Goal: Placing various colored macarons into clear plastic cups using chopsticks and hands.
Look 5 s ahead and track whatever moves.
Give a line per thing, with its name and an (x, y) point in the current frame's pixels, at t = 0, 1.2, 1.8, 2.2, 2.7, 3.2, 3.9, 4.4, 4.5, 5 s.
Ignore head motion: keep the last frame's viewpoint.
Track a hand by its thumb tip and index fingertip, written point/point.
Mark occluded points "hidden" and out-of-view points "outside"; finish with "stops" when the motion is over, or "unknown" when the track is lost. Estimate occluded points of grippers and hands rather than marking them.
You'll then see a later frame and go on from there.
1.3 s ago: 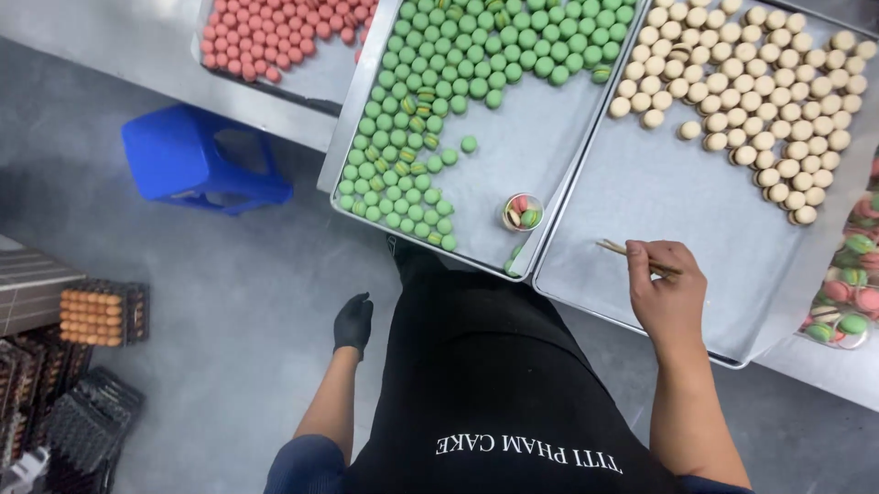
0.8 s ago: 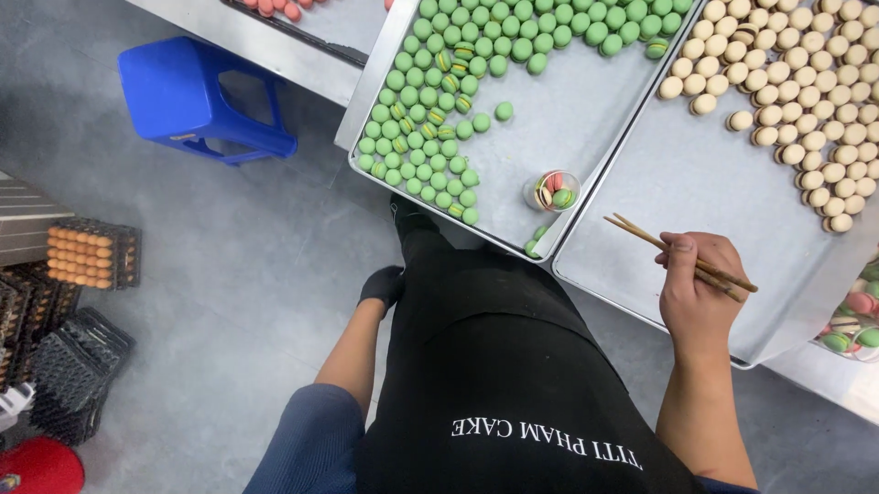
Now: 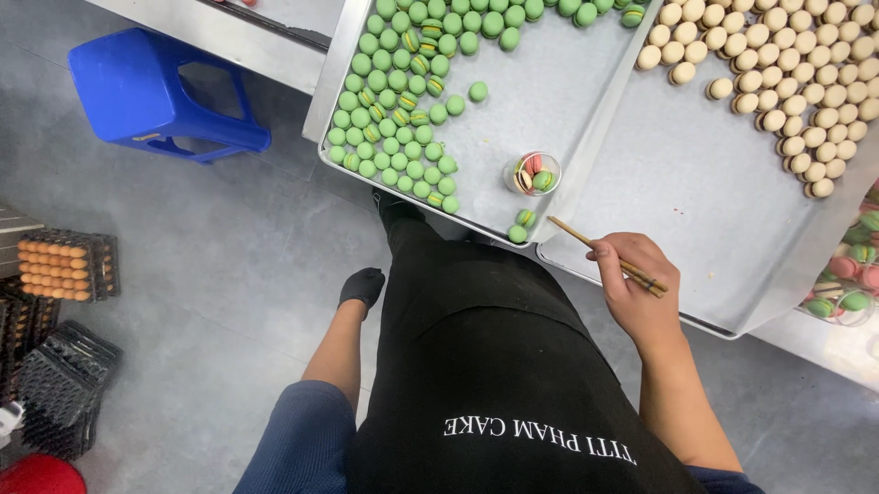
pair of wooden chopsticks: (610, 257) (590, 251) (666, 252) (703, 298) (736, 265) (761, 103) (740, 88) (699, 187) (673, 205) (738, 249)
cream macaron: (681, 73) (681, 73) (681, 73) (681, 73) (681, 73) (681, 73) (676, 78) (579, 153) (558, 170) (511, 167)
left hand: (382, 276)/(379, 271) (384, 264)/(385, 258) (461, 228)/(452, 202) (536, 200)/(527, 140) (534, 202)/(528, 147) (536, 191)/(518, 135) (545, 208)/(538, 151) (536, 202)/(526, 147) (542, 205)/(531, 149) (529, 191)/(516, 136)
right hand: (600, 243)/(594, 250) (583, 243)/(576, 245) (667, 229)/(641, 236) (698, 268)/(672, 269) (771, 237)/(728, 240) (772, 88)/(754, 93) (743, 71)/(729, 76) (729, 172)/(691, 175) (693, 193)/(661, 195) (785, 240)/(740, 236)

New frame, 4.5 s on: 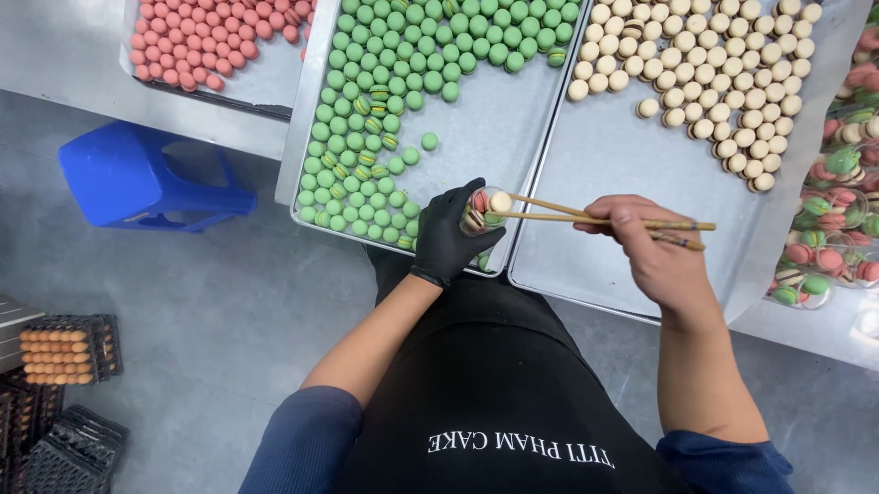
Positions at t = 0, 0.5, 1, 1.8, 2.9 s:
clear plastic cup of macarons: (486, 211) (472, 199) (474, 203) (767, 396) (871, 328)
pair of wooden chopsticks: (604, 220) (675, 250) (681, 285) hidden hidden
cream macaron: (500, 202) (470, 199) (467, 204) (719, 365) (820, 312)
left hand: (500, 231)/(481, 183) (489, 220)/(467, 173) (493, 220)/(477, 176) (740, 416)/(783, 359) (812, 349)/(822, 322)
right hand: (617, 208)/(594, 211) (714, 238)/(676, 238) (727, 276)/(678, 276) (697, 379)/(756, 366) (824, 331)/(866, 313)

